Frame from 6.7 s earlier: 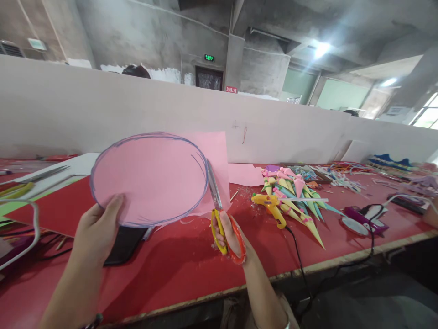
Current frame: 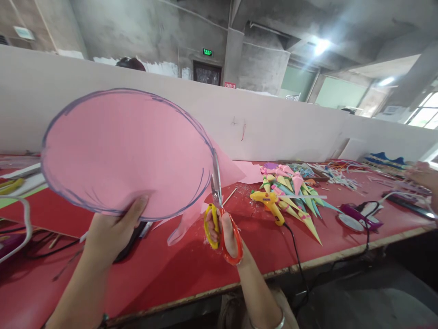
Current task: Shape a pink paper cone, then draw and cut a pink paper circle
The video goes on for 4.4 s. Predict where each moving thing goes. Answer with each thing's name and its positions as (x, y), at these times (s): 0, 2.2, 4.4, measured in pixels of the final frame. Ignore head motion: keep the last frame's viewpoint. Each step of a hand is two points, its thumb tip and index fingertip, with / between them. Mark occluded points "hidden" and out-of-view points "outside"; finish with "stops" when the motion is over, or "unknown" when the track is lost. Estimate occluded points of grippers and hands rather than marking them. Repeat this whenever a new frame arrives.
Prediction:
pink paper with drawn circle: (127, 154) (121, 155) (137, 169)
pink paper offcut strip: (192, 218) (192, 226) (193, 231)
left hand: (144, 201)/(138, 213) (113, 193)/(112, 208) (119, 195)/(114, 211)

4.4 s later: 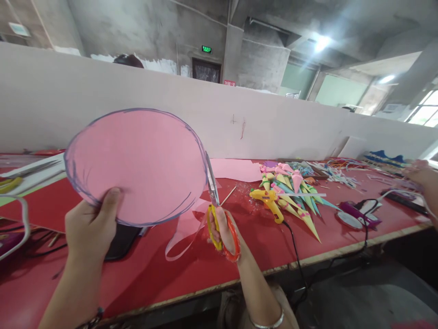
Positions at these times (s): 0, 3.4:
pink paper with drawn circle: (136, 167) (158, 178)
scissors with yellow and red handles: (218, 212) (244, 208)
left hand: (117, 193)/(113, 210) (156, 201)/(152, 205)
right hand: (216, 209)/(211, 222) (249, 206)/(235, 227)

